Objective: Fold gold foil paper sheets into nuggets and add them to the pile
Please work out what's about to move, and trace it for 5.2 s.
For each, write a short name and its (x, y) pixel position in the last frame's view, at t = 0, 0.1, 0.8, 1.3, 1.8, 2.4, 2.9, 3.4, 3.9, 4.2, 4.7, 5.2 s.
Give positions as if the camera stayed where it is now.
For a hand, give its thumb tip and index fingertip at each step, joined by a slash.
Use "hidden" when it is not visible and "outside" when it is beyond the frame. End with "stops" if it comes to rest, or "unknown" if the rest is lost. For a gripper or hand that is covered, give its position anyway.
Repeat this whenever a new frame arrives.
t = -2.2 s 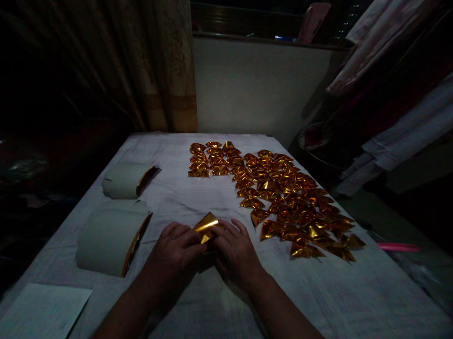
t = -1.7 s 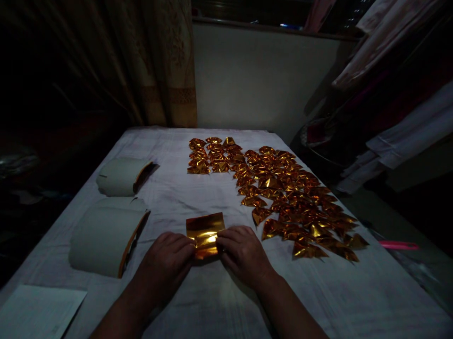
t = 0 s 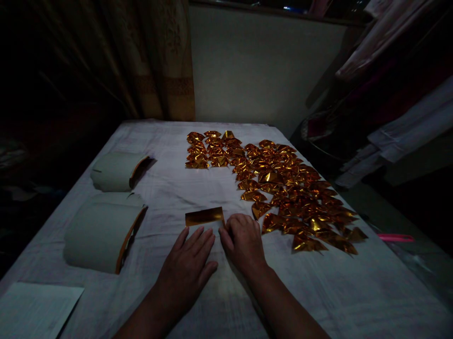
gold foil paper sheet: (205, 222) (205, 222) (204, 223) (205, 224) (205, 223) (205, 224) (203, 226) (202, 227) (211, 238) (215, 238) (214, 239) (212, 236)
left hand: (213, 260)/(216, 237) (210, 260)/(213, 237) (198, 263)/(204, 240) (202, 256)/(205, 241) (199, 256)/(203, 242) (190, 241)/(188, 230) (190, 242)/(191, 232) (189, 237)/(185, 223) (190, 241)/(193, 223) (210, 269)/(215, 240) (207, 265)/(213, 238) (202, 259)/(209, 245)
right hand: (223, 228)/(226, 231) (224, 226)/(226, 228) (205, 260)/(204, 232) (215, 255)/(217, 228) (220, 249)/(222, 224) (227, 235)/(224, 221) (225, 236)/(223, 225) (226, 237)/(222, 238) (232, 227)/(228, 223) (232, 229)/(228, 219) (240, 257)/(223, 236) (227, 252)/(219, 247)

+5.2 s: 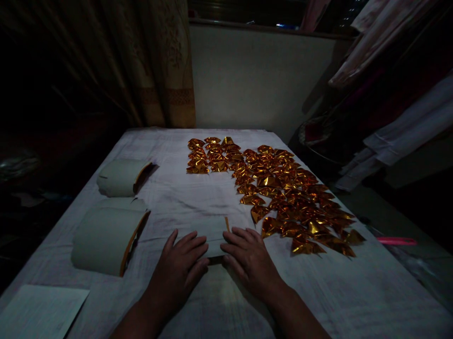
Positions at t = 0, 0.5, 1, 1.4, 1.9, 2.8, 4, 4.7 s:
left hand: (203, 262)/(209, 248) (199, 253)/(211, 239) (219, 273)/(223, 248) (219, 273)/(222, 246) (219, 274)/(223, 246) (212, 273)/(217, 249) (214, 272)/(217, 248) (195, 277)/(199, 251)
right hand: (227, 255)/(220, 250) (225, 238)/(224, 242) (224, 235)/(226, 239) (225, 232)/(228, 237) (229, 232)/(227, 229) (224, 260)/(218, 244) (218, 269)/(216, 241) (228, 264)/(229, 235)

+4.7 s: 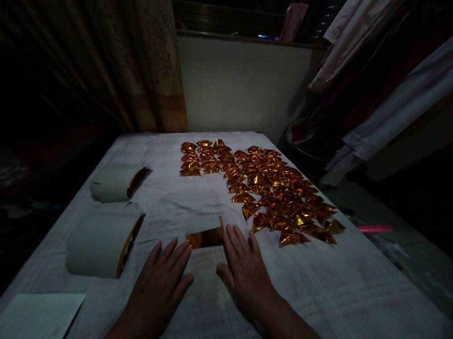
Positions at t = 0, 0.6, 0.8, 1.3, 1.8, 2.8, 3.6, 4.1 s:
gold foil paper sheet: (205, 234) (204, 235) (204, 237) (212, 237) (206, 236) (203, 227) (204, 224) (206, 231)
left hand: (191, 274)/(194, 249) (193, 272)/(196, 246) (191, 273)/(195, 248) (218, 272)/(214, 245) (195, 272)/(197, 245) (196, 242)/(198, 233) (197, 239)/(198, 240) (197, 243)/(198, 245)
right hand: (222, 260)/(221, 232) (197, 267)/(192, 239) (205, 270)/(204, 240) (219, 269)/(217, 239) (213, 265)/(217, 235) (210, 240)/(203, 232) (207, 235)/(204, 236) (209, 241)/(207, 244)

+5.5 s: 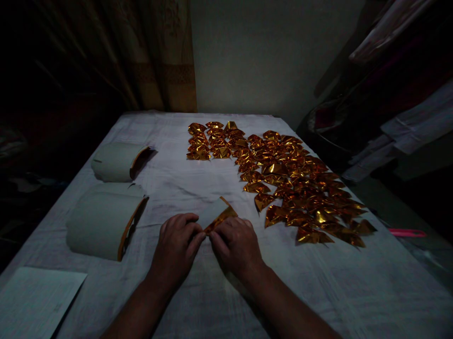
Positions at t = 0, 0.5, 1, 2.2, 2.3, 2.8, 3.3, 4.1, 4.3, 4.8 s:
gold foil paper sheet: (214, 217) (216, 218) (214, 216) (215, 217) (215, 217) (216, 215) (218, 218) (216, 219) (215, 220) (212, 226)
left hand: (201, 233)/(201, 236) (202, 230)/(200, 236) (203, 231)/(199, 235) (208, 229)/(200, 229) (206, 228)/(201, 228) (203, 234)/(212, 229) (213, 235)/(215, 231) (210, 235)/(209, 226) stops
right hand: (213, 232)/(213, 237) (215, 230)/(216, 233) (214, 229)/(216, 233) (219, 231)/(218, 233) (219, 232)/(218, 233) (218, 232)/(218, 233) (238, 221)/(232, 213) (238, 230)/(222, 215) (232, 227)/(219, 216) (220, 236)/(215, 234)

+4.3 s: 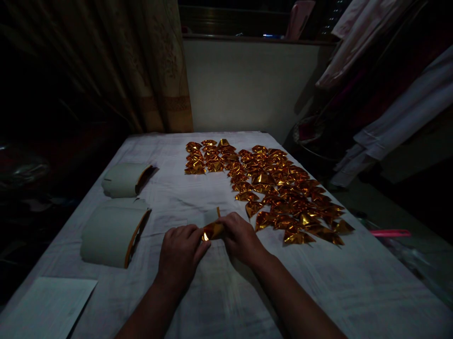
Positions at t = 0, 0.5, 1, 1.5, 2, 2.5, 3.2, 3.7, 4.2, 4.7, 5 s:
gold foil paper sheet: (211, 227) (208, 233) (210, 234) (210, 233) (209, 232) (209, 233) (208, 232) (209, 232) (209, 231) (206, 233) (207, 240)
left hand: (205, 239)/(205, 233) (204, 242)/(205, 233) (207, 237)/(202, 236) (206, 237)/(203, 236) (212, 239)/(202, 236) (210, 238)/(203, 237) (209, 238)/(202, 236) (209, 238)/(202, 237) (204, 235)/(202, 236) (195, 242)/(202, 230) (199, 254)/(204, 242)
right hand: (227, 233)/(214, 224) (216, 241)/(211, 239) (219, 243)/(216, 242) (220, 236)/(222, 240) (219, 234)/(222, 238) (218, 233)/(221, 236) (218, 230)/(221, 232) (220, 228)/(221, 230) (222, 227)/(220, 228) (216, 247)/(211, 237) (217, 256)/(213, 244)

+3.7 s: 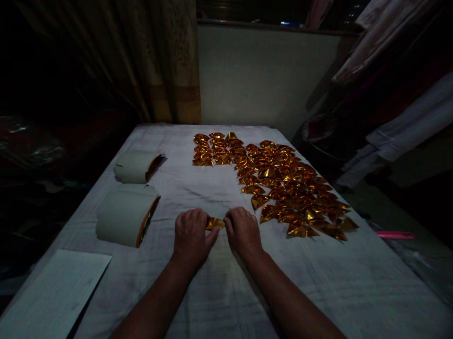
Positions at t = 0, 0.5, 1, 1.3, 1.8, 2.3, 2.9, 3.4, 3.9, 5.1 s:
gold foil paper sheet: (215, 220) (215, 220) (212, 221) (213, 228) (216, 236) (214, 234) (213, 224) stops
left hand: (214, 225)/(209, 224) (211, 222)/(209, 223) (201, 228)/(209, 218) (205, 240)/(210, 229) (210, 244)/(210, 238) (209, 242)/(205, 243) (203, 228)/(204, 227) (203, 229)/(205, 226) (202, 227)/(204, 226) (206, 239)/(211, 228)
right hand: (225, 218)/(226, 219) (228, 216)/(226, 218) (221, 234)/(217, 225) (222, 242)/(218, 231) (223, 247)/(221, 236) (222, 233)/(223, 235) (224, 223)/(225, 226) (224, 225)/(217, 217) (220, 249)/(220, 224) (219, 248)/(222, 223)

